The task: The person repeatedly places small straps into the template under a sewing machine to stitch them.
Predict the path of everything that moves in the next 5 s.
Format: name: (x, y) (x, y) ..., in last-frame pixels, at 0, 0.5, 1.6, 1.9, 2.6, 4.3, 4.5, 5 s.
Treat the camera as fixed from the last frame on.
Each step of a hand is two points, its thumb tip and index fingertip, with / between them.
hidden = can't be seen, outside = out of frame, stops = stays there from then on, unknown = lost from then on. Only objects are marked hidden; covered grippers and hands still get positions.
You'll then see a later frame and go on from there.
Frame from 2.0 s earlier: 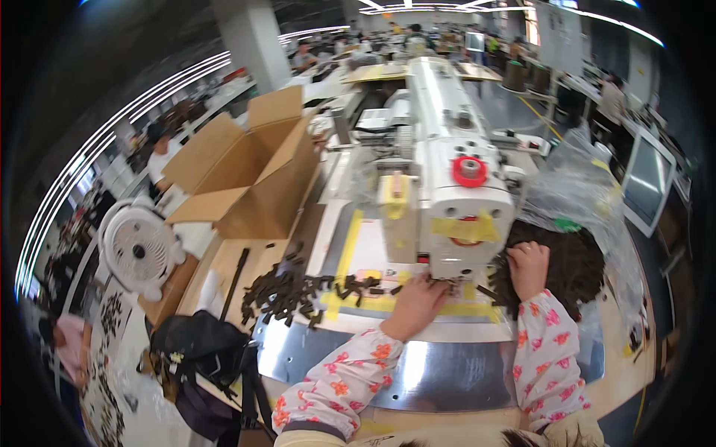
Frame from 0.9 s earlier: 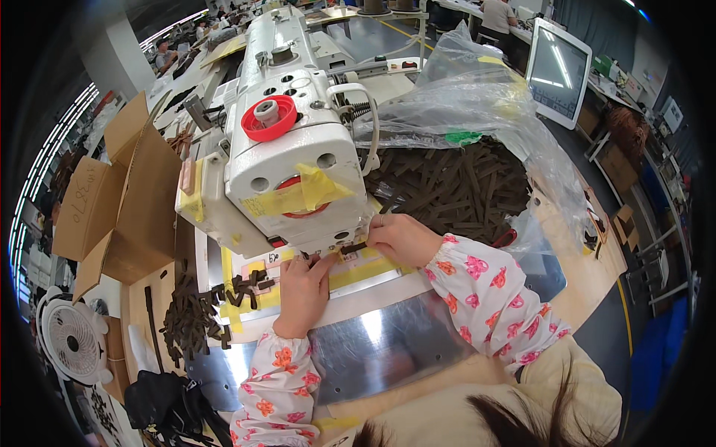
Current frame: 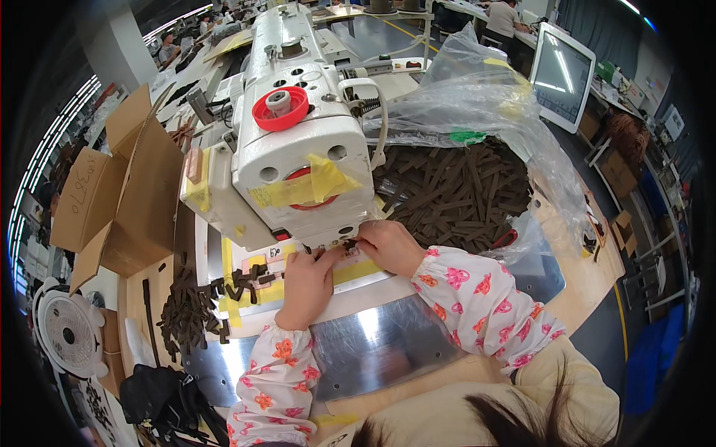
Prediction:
short brown strap: (349, 245) (346, 247) (342, 246) (344, 243) (343, 243) (304, 253) (306, 246) hidden
short brown strap: hidden hidden hidden hidden hidden (373, 208) (361, 236) (365, 235)
left hand: (328, 264)/(341, 249) (328, 266)/(336, 254) (325, 267)/(336, 252) (327, 263)/(336, 251) (328, 264)/(336, 253) (321, 256)/(319, 253) (314, 255)/(309, 255) (329, 257)/(322, 249)
right hand: (360, 245)/(356, 241) (363, 253)/(358, 250) (368, 251)/(358, 246) (367, 249)/(360, 245) (366, 251)/(356, 247) (385, 208)/(386, 205) (370, 242)/(371, 237) (376, 237)/(379, 232)

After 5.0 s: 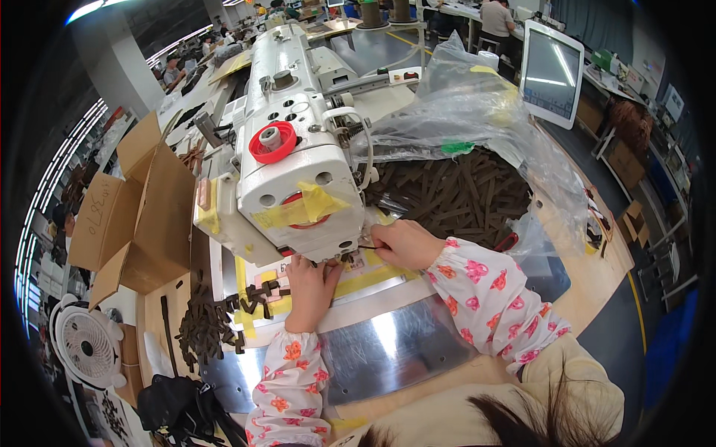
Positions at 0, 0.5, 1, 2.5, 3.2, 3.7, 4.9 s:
short brown strap: (368, 247) (359, 256) (357, 254) (350, 258) (345, 258) (344, 257) (315, 268)
left hand: (336, 269)/(329, 262) (331, 277)/(331, 270) (335, 275)/(338, 263) (332, 279)/(345, 259) (330, 277)/(340, 261) (334, 273)/(339, 260) (320, 268)/(319, 265)
right hand: (379, 249)/(382, 244) (380, 251)/(380, 249) (375, 253)/(371, 250) (368, 262)/(359, 259) (373, 259)/(363, 259) (372, 259)/(363, 258) (373, 257)/(370, 252)

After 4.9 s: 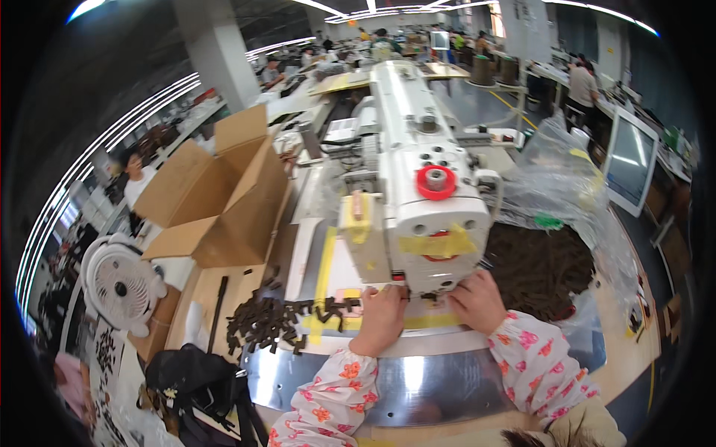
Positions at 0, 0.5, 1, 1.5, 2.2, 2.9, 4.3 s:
short brown strap: hidden hidden hidden (482, 280) (457, 307) (468, 297) (446, 294)
bunch of stitched brown strap loops: (332, 310) (313, 308) (303, 299) (288, 308) (288, 308) (288, 308) hidden
left hand: (404, 298)/(404, 295) (385, 310)/(376, 281) (300, 294)/(305, 289) (427, 303)/(422, 287) (430, 302)/(431, 292) (436, 296)/(436, 291) (413, 306)/(420, 298)
right hand: (455, 301)/(454, 296) (508, 274)/(506, 272) (501, 264)/(504, 262) (483, 286)/(480, 277) (463, 312)/(470, 305) (477, 300)/(488, 295) (463, 298)/(462, 295)

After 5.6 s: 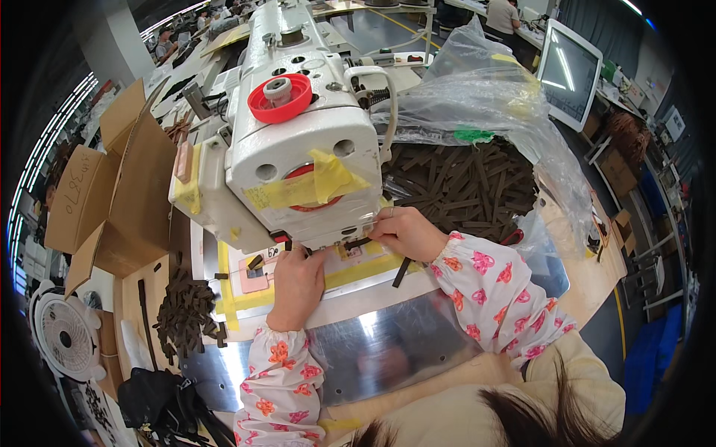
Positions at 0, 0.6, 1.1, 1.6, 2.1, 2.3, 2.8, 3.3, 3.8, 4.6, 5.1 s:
short brown strap: (357, 242) (350, 245) (349, 245) (349, 249) (344, 248) (346, 248) (345, 246) (346, 247) (341, 248) (273, 260) (273, 260)
left hand: (318, 263)/(327, 250) (326, 265)/(342, 249) (323, 264)/(335, 252) (329, 266)/(344, 253) (326, 263)/(340, 247) (329, 264)/(340, 248) (328, 263)/(339, 245) (331, 262)/(341, 243) (338, 254)/(341, 244) (277, 249)/(278, 248) (335, 262)/(335, 249)
right hand: (377, 240)/(370, 236) (365, 245)/(359, 241) (369, 252)/(362, 245) (366, 256)/(361, 249) (369, 252)/(359, 248) (374, 250)/(361, 247) (374, 245)/(363, 242) (379, 244)/(365, 242) (378, 241)/(365, 237) (372, 240)/(370, 236) (400, 262)/(385, 258)

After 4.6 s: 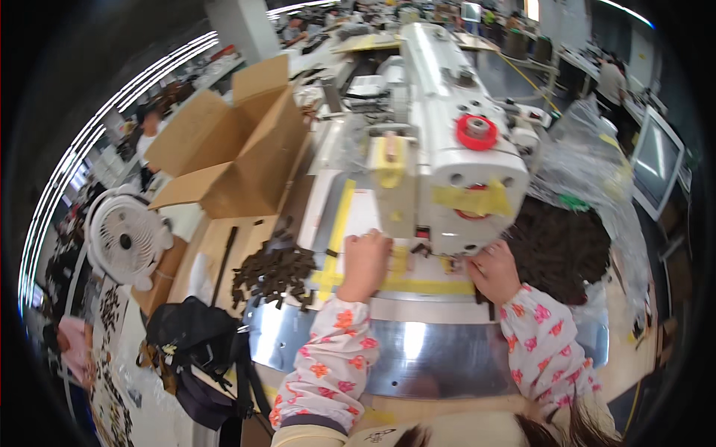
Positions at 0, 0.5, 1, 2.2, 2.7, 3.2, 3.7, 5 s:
short brown strap: (479, 297) (475, 295) (482, 280) (450, 272) (459, 269) (455, 277) (457, 263) (456, 265)
left hand: (385, 248)/(386, 248) (432, 276)/(436, 265) (441, 270)/(445, 260) (442, 279)/(439, 276) (429, 274)/(433, 268) (427, 273)/(437, 266) (428, 273)/(437, 266) (431, 279)/(446, 269)
right hand: (469, 266)/(469, 262) (483, 294)/(473, 286) (492, 284)/(490, 278) (461, 273)/(461, 269) (474, 271)/(470, 268) (478, 275)/(473, 274) (480, 266)/(477, 262) (467, 270)/(464, 263)

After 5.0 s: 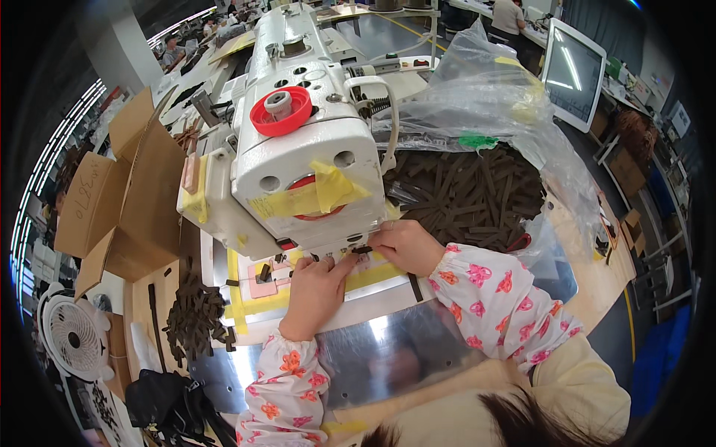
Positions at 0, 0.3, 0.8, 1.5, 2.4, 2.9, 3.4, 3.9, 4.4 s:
short brown strap: (362, 249) (357, 251) (355, 252) (351, 249) (358, 246) (355, 246) (352, 246) (320, 253) hidden
short brown strap: (416, 287) (416, 287) (416, 287) (416, 287) (416, 287) (416, 287) (416, 287) (416, 287) (402, 296)
left hand: (340, 273)/(353, 257) (339, 270)/(350, 258) (336, 271)/(346, 262) (337, 268)/(347, 255) (339, 265)/(346, 247) (339, 265)/(345, 249) (337, 265)/(341, 252) (324, 260)/(323, 257) (322, 257)/(315, 252)
right hand: (377, 250)/(372, 244) (374, 254)/(369, 251) (374, 257)/(366, 253) (372, 257)/(366, 253) (384, 250)/(374, 249) (382, 250)/(369, 248) (379, 253)/(367, 250) (376, 247)/(374, 245) (412, 276)/(406, 273)

